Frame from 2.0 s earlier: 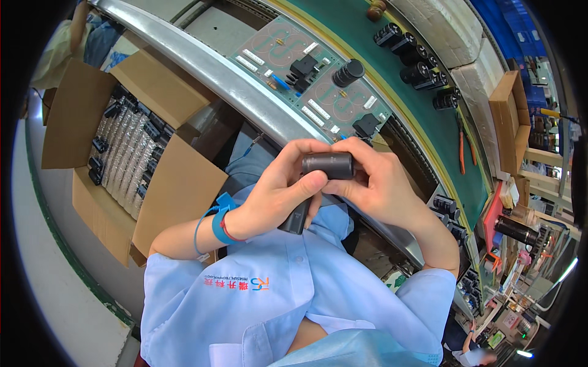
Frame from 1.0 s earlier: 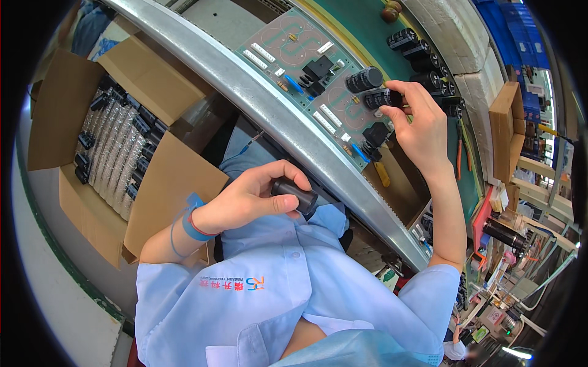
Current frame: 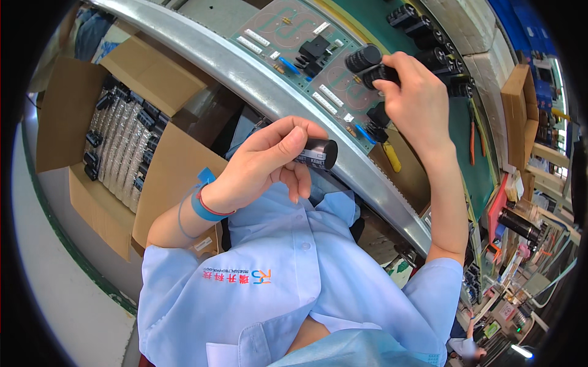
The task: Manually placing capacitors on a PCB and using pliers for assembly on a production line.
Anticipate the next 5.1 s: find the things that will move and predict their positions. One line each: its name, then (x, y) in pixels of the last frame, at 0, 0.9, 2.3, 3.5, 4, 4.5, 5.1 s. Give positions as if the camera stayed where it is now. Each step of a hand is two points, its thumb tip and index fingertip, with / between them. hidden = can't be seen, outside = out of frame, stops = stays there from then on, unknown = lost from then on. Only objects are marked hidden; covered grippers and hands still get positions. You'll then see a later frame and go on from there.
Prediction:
black cylindrical capacitor: (379, 77) (392, 86) stops
black cylindrical capacitor: (315, 152) (332, 146) (387, 66) (355, 79) (359, 85) stops
black cylindrical capacitor: hidden hidden (117, 149) (231, 128) (223, 129) (249, 135) (304, 107)
black cylindrical capacitor: hidden hidden (116, 172) (215, 154) (210, 158) (230, 163) (279, 151)
left hand: (296, 127)/(320, 137) (293, 131)/(308, 114) (105, 154)/(110, 147) (215, 127)/(225, 114) (211, 129)/(222, 119) (238, 135)/(249, 121) (263, 83)/(315, 113)
right hand: (383, 81)/(390, 66) (348, 154)/(330, 126) (396, 81)/(403, 51) (357, 87)/(358, 62) (365, 90)/(363, 64) (363, 92)/(363, 66) (370, 135)/(370, 92)

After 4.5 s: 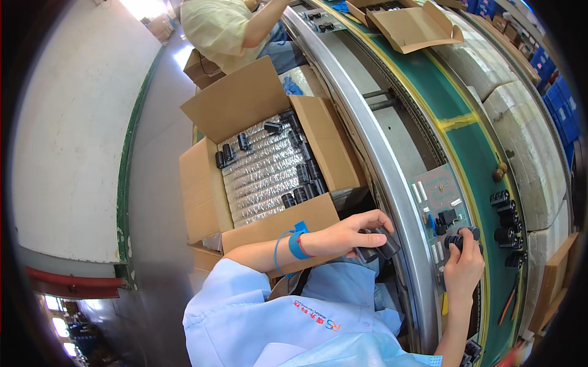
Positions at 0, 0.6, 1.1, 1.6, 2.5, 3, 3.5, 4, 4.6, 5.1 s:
black cylindrical capacitor: (386, 241) (429, 243) (422, 296) (463, 262) stops
black cylindrical capacitor: (367, 250) (407, 261) (402, 300) (395, 270) (399, 268) (404, 274) (425, 269) (466, 187) (454, 182) (447, 180)
left hand: (386, 238)/(390, 233) (421, 221)/(431, 249) (427, 273)/(422, 292) (399, 272)/(405, 268) (402, 270)/(409, 266) (402, 285)/(420, 265) (421, 256)/(432, 259) (310, 176)/(322, 167) (301, 179)/(310, 163) (305, 178)/(308, 163)
right hand: (456, 246)/(464, 230) (450, 274)/(463, 249) (428, 304)/(432, 286) (462, 272)/(472, 257) (457, 267)/(468, 253) (460, 265)/(470, 251) (455, 282)/(474, 259) (470, 194)/(471, 177) (457, 190)/(457, 173) (450, 184)/(453, 175)

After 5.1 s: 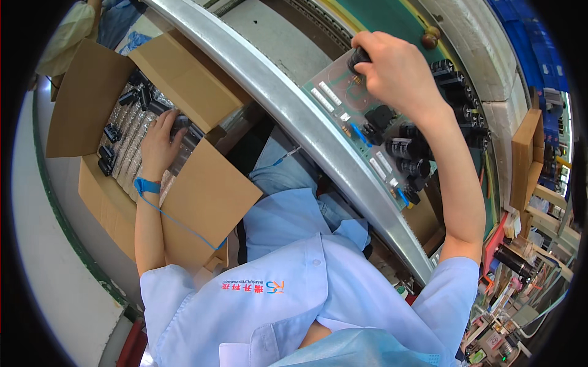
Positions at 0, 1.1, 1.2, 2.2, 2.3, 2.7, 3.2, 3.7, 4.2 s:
black cylindrical capacitor: (358, 61) hidden hidden (435, 154) stops
black cylindrical capacitor: hidden (163, 114) (165, 110) (402, 215) (408, 214) (435, 158) (430, 162) (423, 155) (424, 152)
black cylindrical capacitor: hidden (156, 130) (158, 126) (262, 201) (276, 210) (333, 243) (341, 233) (354, 218) (358, 215)
left hand: (183, 129)/(178, 112) (170, 123)/(166, 120) (170, 122)/(169, 120) (399, 230)/(395, 197) (394, 234)/(394, 202) (340, 257)/(349, 213) (344, 253)/(357, 221) (361, 238)/(367, 203) (365, 245)/(368, 184)
right hand: (363, 64)/(366, 52) (360, 70)/(358, 62) (359, 69)/(357, 63) (400, 235)/(411, 196) (410, 228)/(419, 194) (436, 168)/(445, 150) (429, 171)/(439, 154) (422, 162)/(435, 150) (425, 160)/(436, 149)

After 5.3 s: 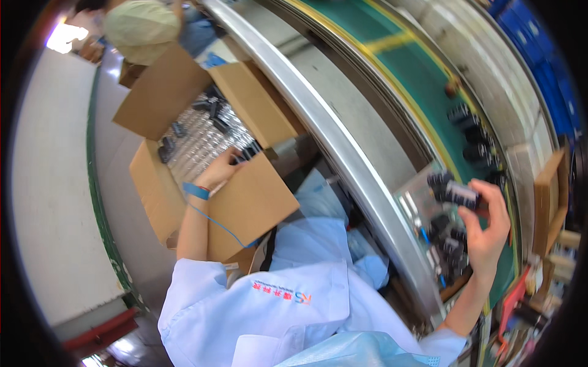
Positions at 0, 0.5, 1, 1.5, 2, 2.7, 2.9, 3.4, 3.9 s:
black cylindrical capacitor: (461, 195) (442, 201) (427, 193) (426, 192) (423, 190) (435, 195) stops
black cylindrical capacitor: (237, 160) (227, 160) (219, 136) (305, 151) (368, 154) (425, 229) (453, 219) (436, 217) (436, 208)
left hand: (247, 164)/(239, 156) (233, 164)/(232, 154) (221, 134)/(220, 129) (306, 152)/(306, 135) (369, 154)/(371, 134) (420, 228)/(427, 203) (391, 207)/(409, 173) (395, 223)/(417, 186) (399, 213)/(420, 182)
right hand: (464, 212)/(475, 186) (441, 212)/(451, 194) (428, 205)/(434, 188) (426, 201)/(433, 186) (422, 195)/(428, 180) (425, 237)/(440, 215) (453, 230)/(460, 215) (434, 226)/(448, 209) (431, 217)/(444, 201)

